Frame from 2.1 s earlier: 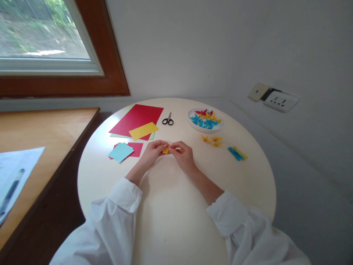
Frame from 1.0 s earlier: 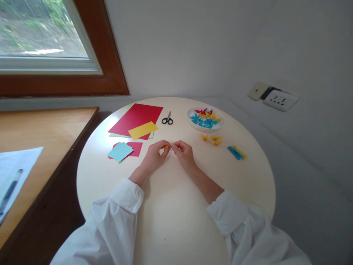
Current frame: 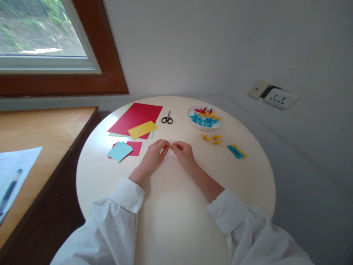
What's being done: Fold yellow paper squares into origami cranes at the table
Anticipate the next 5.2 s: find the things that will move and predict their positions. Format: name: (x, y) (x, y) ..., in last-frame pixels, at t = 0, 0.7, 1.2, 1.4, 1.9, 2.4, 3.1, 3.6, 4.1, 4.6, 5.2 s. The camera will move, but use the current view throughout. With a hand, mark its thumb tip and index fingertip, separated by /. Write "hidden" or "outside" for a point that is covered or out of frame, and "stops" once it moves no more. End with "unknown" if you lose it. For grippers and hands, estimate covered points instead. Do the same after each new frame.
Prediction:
small yellow origami crane: (167, 146) (167, 145) (168, 145) (168, 145) (168, 146) (168, 145) (161, 140) (164, 142) (168, 140) stops
left hand: (167, 148)/(170, 148) (167, 147)/(169, 147) (167, 146)/(167, 148) (168, 146)/(166, 147) (168, 146)/(166, 148) (168, 146)/(167, 148) (167, 143)/(157, 144) (169, 144)/(159, 144) (170, 143)/(168, 141) stops

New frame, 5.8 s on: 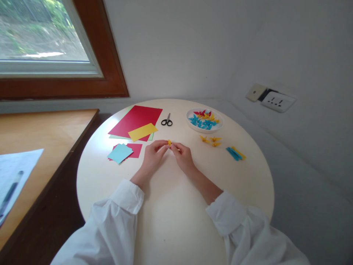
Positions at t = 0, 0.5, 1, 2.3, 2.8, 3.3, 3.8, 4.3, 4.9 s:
left hand: (169, 146)/(169, 144) (168, 147)/(169, 145) (169, 150)/(169, 145) (166, 151)/(170, 145) (166, 151)/(170, 145) (166, 152)/(171, 146) (162, 151)/(168, 148) (166, 151)/(169, 150) (166, 152)/(168, 151)

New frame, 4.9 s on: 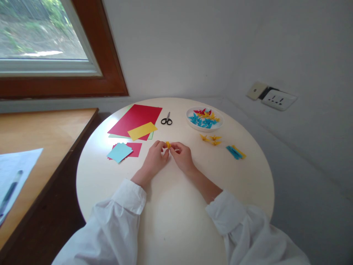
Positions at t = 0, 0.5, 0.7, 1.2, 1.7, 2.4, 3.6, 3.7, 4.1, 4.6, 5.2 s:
small yellow origami crane: (168, 145) (168, 145) (167, 145) (166, 146) (164, 146) (163, 146) (163, 142) (164, 143) (166, 143) (175, 142) (214, 140)
left hand: (166, 151)/(168, 150) (163, 149)/(163, 150) (163, 145)/(163, 147) (164, 143)/(162, 146) (162, 142)/(160, 144) (161, 140)/(159, 143) (159, 139)/(157, 143) (160, 140)/(158, 143) stops
right hand: (170, 147)/(168, 146) (171, 147)/(170, 148) (170, 148)/(169, 150) (168, 148)/(169, 153) (168, 149)/(168, 153) (168, 148)/(167, 152) (169, 149)/(166, 147) (164, 153)/(161, 148) (169, 151)/(163, 148) (178, 143)/(176, 147) (217, 142)/(221, 148)

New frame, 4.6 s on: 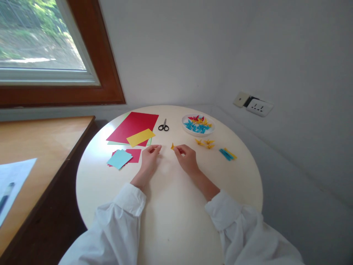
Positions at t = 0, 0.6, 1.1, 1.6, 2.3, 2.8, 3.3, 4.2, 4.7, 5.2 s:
small yellow origami crane: (173, 147) (208, 144) (203, 146) hidden hidden hidden hidden hidden hidden hidden
yellow rectangular paper sheet: (141, 138) (141, 138) (141, 138) (141, 138) (141, 138) (141, 137) (149, 138) (167, 140) (172, 146) (173, 160)
left hand: (161, 146)/(161, 147) (160, 146)/(160, 147) (159, 146)/(159, 147) (159, 146)/(158, 147) (113, 141)/(112, 150) (109, 143)/(107, 152) (115, 144)/(115, 150) (159, 150)/(160, 145) (163, 153)/(163, 153) (162, 160)/(166, 158)
right hand: (176, 148)/(174, 151) (211, 146)/(215, 151) (206, 147)/(211, 151) (212, 141)/(219, 147) (153, 140)/(150, 139) (134, 148)/(132, 135) unknown

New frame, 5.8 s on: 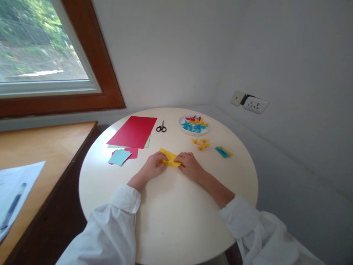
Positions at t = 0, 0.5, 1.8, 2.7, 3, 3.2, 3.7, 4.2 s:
yellow rectangular paper sheet: (170, 158) (170, 155) (180, 156) stops
left hand: (163, 164)/(169, 162) (167, 164)/(172, 165) (163, 166)/(166, 166) (179, 190)/(180, 172) (179, 193)/(181, 174) (179, 192)/(181, 174) stops
right hand: (181, 164)/(174, 163) (179, 162)/(175, 163) (176, 160)/(180, 166) (176, 159)/(177, 163) stops

